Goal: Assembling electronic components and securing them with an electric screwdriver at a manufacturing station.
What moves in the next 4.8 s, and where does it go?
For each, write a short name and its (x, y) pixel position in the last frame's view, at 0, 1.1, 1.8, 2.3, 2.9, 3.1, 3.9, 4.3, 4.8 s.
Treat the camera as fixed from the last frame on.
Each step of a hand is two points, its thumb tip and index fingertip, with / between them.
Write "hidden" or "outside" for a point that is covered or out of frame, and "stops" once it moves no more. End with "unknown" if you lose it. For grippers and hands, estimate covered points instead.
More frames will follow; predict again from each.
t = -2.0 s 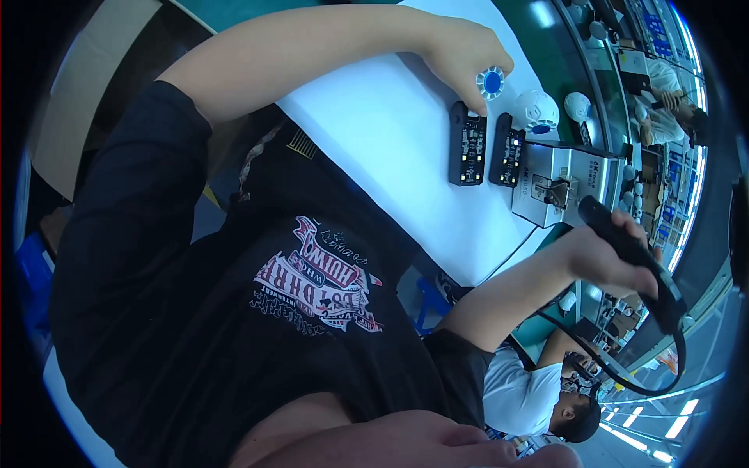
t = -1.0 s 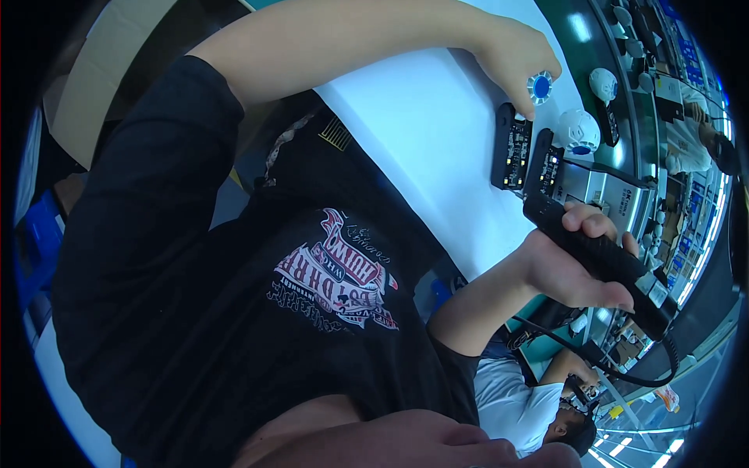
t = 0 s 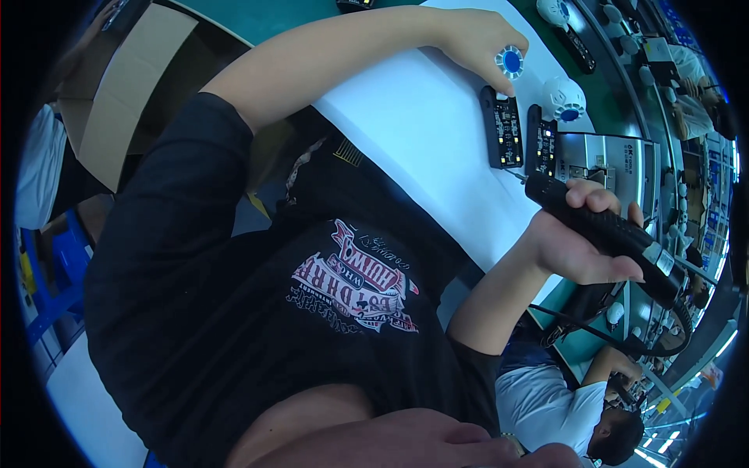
black electric screwdriver: (602, 232) (610, 188) (604, 257) (606, 243) (595, 254) (597, 248) (602, 269) (606, 258) (607, 239)
mini fan with white head and open black handle: (500, 105) (495, 107) (512, 98) (549, 2) outside outside outside outside hidden
mini fan with white head and open black handle: (355, 4) (355, 4) (355, 4) outside outside outside (487, 88) (493, 107) (488, 120)
left hand: (503, 91)/(507, 57) (505, 94)/(505, 60) (501, 88)/(507, 55) outside outside outside (496, 84)/(518, 65) (496, 100)/(515, 76) (500, 120)/(522, 94)
right hand: (632, 296)/(635, 203) (650, 253)/(620, 133) (629, 283)/(623, 230) (623, 263)/(612, 215) (620, 280)/(616, 231) (621, 278)/(615, 227) (593, 280)/(606, 233) (622, 293)/(635, 229) (637, 283)/(629, 209)

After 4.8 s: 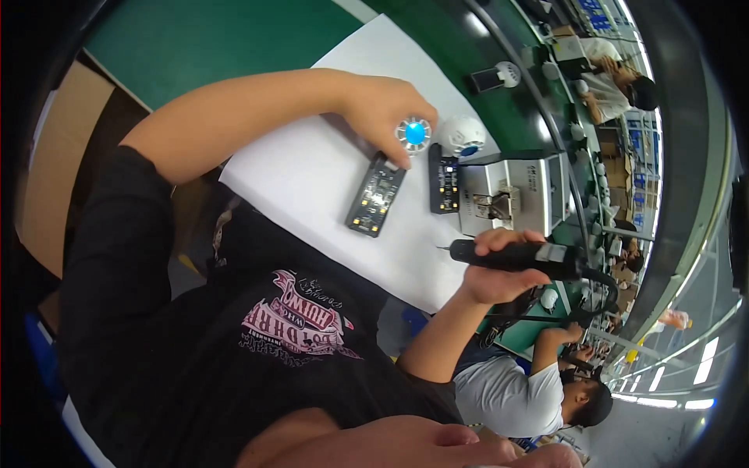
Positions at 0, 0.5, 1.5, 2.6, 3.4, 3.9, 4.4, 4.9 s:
black electric screwdriver: (515, 255) (567, 241) (516, 202) (522, 265) (505, 203) (500, 189) (552, 249) (561, 243)
mini fan with white head and open black handle: (387, 172) (400, 175) (403, 175) (402, 165) stops
left hand: (400, 164)/(422, 132) (409, 166)/(417, 130) (417, 163)/(424, 131) outside (367, 61)/(349, 40) (446, 142)/(425, 129) (435, 154)/(417, 126) (412, 152)/(416, 117)
right hand: (550, 288)/(535, 223) (597, 276)/(592, 219) (577, 262)/(549, 175) (570, 332)/(573, 229) (558, 257)/(531, 160) (553, 250)/(521, 145) (593, 311)/(590, 229) (601, 293)/(586, 223)

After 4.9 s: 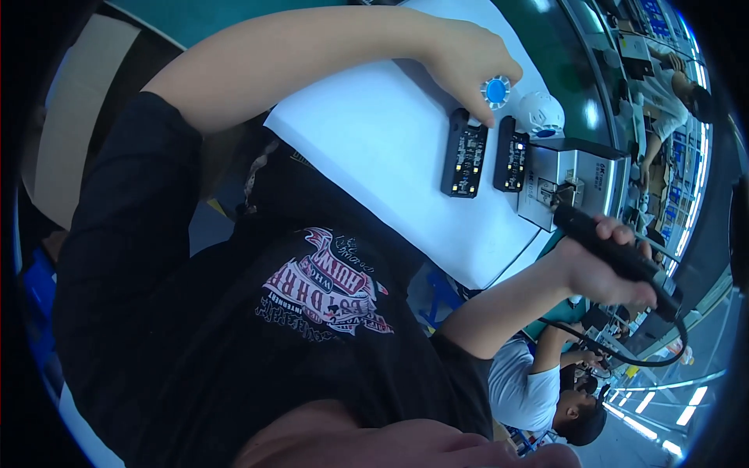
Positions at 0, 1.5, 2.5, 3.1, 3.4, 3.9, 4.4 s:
black electric screwdriver: (616, 257) (624, 319) (572, 271) (573, 257) (601, 267) (624, 298) (581, 278)
right hand: (639, 320)/(642, 245) (616, 368)/(658, 312) (601, 341)/(620, 247) (601, 327)/(610, 228) (626, 323)/(637, 238) (624, 353)/(654, 282) (607, 351)/(627, 254)

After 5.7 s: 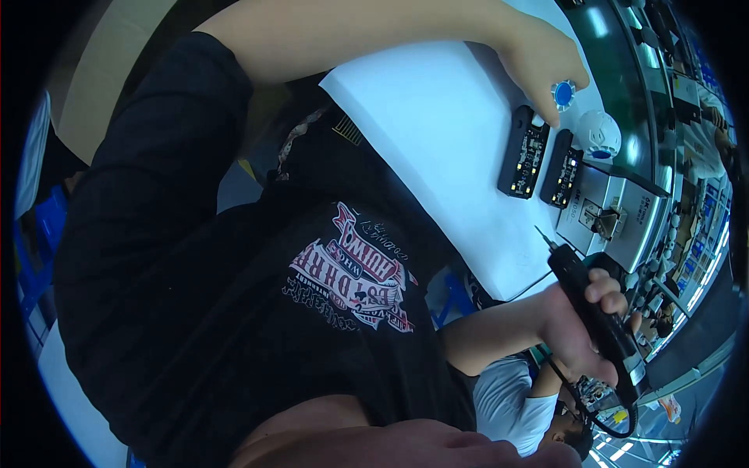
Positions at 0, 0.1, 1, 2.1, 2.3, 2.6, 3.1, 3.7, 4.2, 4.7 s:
black electric screwdriver: (592, 316) (587, 313) (592, 289) (609, 263) (613, 245) (618, 237) (546, 287) (546, 294) (546, 294) (633, 338)
mini fan with white head and open black handle: (534, 133) (533, 133) (535, 134) (533, 128) (535, 119) (533, 108) (610, 9) outside hidden hidden
mini fan with white head and open black handle: hidden hidden hidden (654, 150) (654, 150) (654, 150) (654, 150) (632, 76) (687, 123) (526, 122)
left hand: (554, 124)/(553, 84) (549, 122)/(554, 84) (557, 128)/(554, 87) (549, 120)/(555, 88) (553, 118)/(556, 82) (547, 105)/(559, 72) outside (627, 76)/(637, 57) unknown
right hand: (599, 396)/(641, 319) (594, 395)/(636, 309) (602, 375)/(647, 274) (621, 352)/(641, 227) (635, 326)/(640, 195) (630, 313)/(638, 202) (578, 311)/(573, 280) (568, 310)/(568, 271) (576, 307)/(577, 268) (637, 389)/(670, 318)

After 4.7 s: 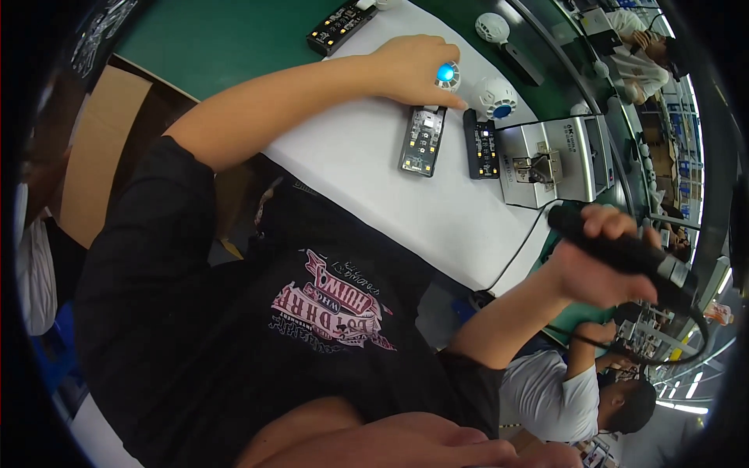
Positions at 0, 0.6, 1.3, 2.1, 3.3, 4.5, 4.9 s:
black electric screwdriver: (620, 252) (583, 199) (554, 179) (570, 213) (538, 163) (562, 222) (559, 218)
mini fan with white head and open black handle: (429, 119) (447, 157) (446, 158) (445, 154) (435, 150) (434, 135) (436, 135)
left hand: (456, 102)/(447, 64) (457, 140)/(451, 104) (459, 138)/(454, 103) (455, 134)/(456, 100) (450, 140)/(464, 106) (452, 113)/(454, 103) (453, 114)/(456, 102)
right hand: (654, 296)/(648, 209) (641, 259)/(616, 154) (613, 239)/(582, 138) (625, 277)/(612, 161) (606, 225)/(568, 117) (612, 277)/(596, 179) (605, 276)/(585, 176)

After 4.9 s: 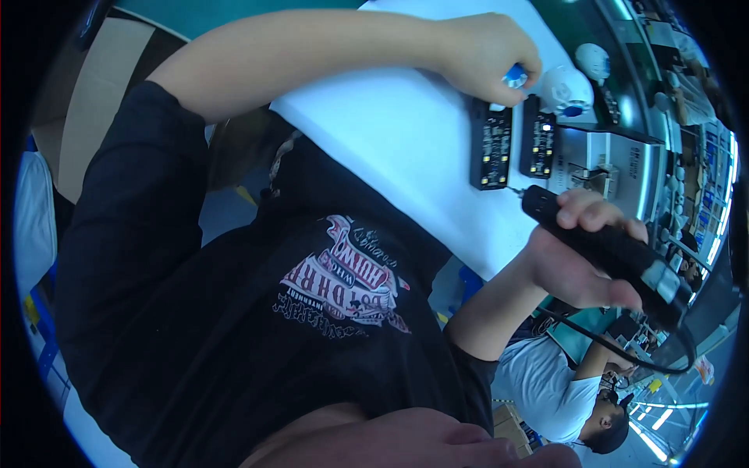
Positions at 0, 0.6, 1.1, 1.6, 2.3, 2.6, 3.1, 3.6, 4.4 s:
black electric screwdriver: (606, 252) (655, 256) (619, 265) (594, 253) (569, 256) (549, 255) (545, 249) (551, 243) (615, 298)
mini fan with white head and open black handle: (496, 123) (493, 118) (484, 116) (478, 112) (461, 102) hidden hidden hidden hidden
mini fan with white head and open black handle: (607, 80) (607, 80) (607, 80) (607, 80) (607, 80) (607, 80) hidden outside (481, 106)
left hand: (512, 94)/(516, 81) (509, 89)/(515, 77) (515, 90)/(520, 79) (512, 90)/(517, 78) (496, 62)/(504, 50) outside unknown
right hand: (629, 325)/(645, 220) (687, 311)/(687, 229) (647, 350)/(663, 242) (624, 338)/(648, 214) (607, 275)/(597, 238) (587, 273)/(572, 238) (582, 265)/(568, 232) (587, 262)/(575, 228) (637, 338)/(642, 277)

